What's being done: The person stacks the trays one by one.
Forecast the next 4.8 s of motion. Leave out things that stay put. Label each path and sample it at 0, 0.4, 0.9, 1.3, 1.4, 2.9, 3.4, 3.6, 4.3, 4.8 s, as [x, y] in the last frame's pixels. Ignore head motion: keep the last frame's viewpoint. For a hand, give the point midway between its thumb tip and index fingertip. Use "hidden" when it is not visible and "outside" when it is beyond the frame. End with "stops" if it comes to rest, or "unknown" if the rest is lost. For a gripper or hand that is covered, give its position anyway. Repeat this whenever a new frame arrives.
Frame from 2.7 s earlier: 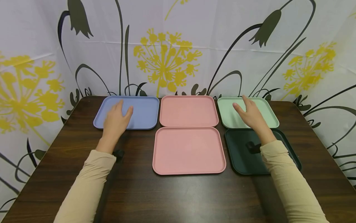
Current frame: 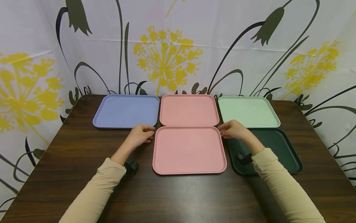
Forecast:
pink plastic tray: [189, 150] [189, 150] [189, 149] [188, 147] [189, 147] [186, 136] [185, 132] [186, 131] [187, 124] [187, 120]
left hand: [148, 130] [151, 132] [151, 132] [152, 130] [152, 130] [148, 120] [147, 116] [147, 115] [147, 111] [149, 118]
right hand: [212, 131] [212, 132] [211, 132] [212, 130] [211, 130] [209, 125] [210, 124] [210, 123] [213, 117] [213, 116]

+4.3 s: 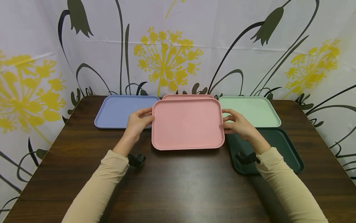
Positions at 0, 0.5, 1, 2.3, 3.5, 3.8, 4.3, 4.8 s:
pink plastic tray: [187, 124] [188, 121] [190, 117] [190, 104] [190, 107] stops
left hand: [148, 112] [149, 118] [151, 118] [154, 106] [154, 110] stops
right hand: [213, 118] [213, 116] [214, 112] [214, 107] [211, 110] stops

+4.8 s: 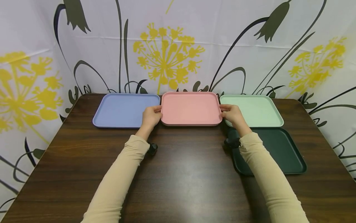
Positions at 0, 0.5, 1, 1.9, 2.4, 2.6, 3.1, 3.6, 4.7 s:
pink plastic tray: [191, 125] [191, 125] [191, 127] [191, 132] [191, 134] [191, 134] [191, 134] hidden hidden
right hand: [212, 111] [211, 111] [211, 112] [211, 115] [212, 117] [212, 117] [213, 118] [219, 111] [254, 105]

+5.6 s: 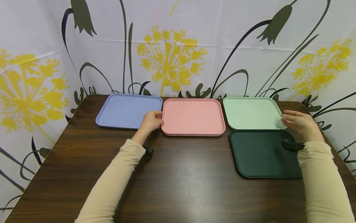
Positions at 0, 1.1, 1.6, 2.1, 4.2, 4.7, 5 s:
left hand: [157, 117] [156, 117] [156, 112] [179, 112] [221, 146] stops

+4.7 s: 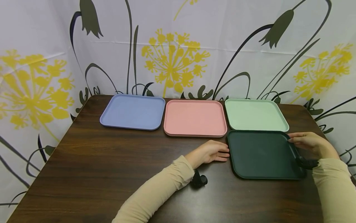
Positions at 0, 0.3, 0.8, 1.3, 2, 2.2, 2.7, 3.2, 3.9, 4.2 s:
dark green tray: [266, 154] [265, 154] [260, 149] [253, 147] [245, 139] [243, 137] [236, 130] [230, 126] [220, 121] [216, 119]
left hand: [221, 147] [223, 146] [220, 142] [213, 139] [204, 132] [202, 131] [196, 126] [191, 123] [181, 118] [177, 115]

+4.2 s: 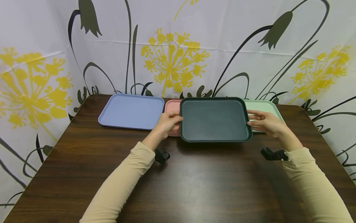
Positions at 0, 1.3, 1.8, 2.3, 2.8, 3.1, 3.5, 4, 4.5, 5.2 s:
dark green tray: [215, 120] [201, 114] [195, 113] [194, 114] stops
left hand: [176, 115] [163, 109] [159, 107] [158, 112] stops
right hand: [240, 116] [225, 114] [220, 113] [218, 113] [217, 114] stops

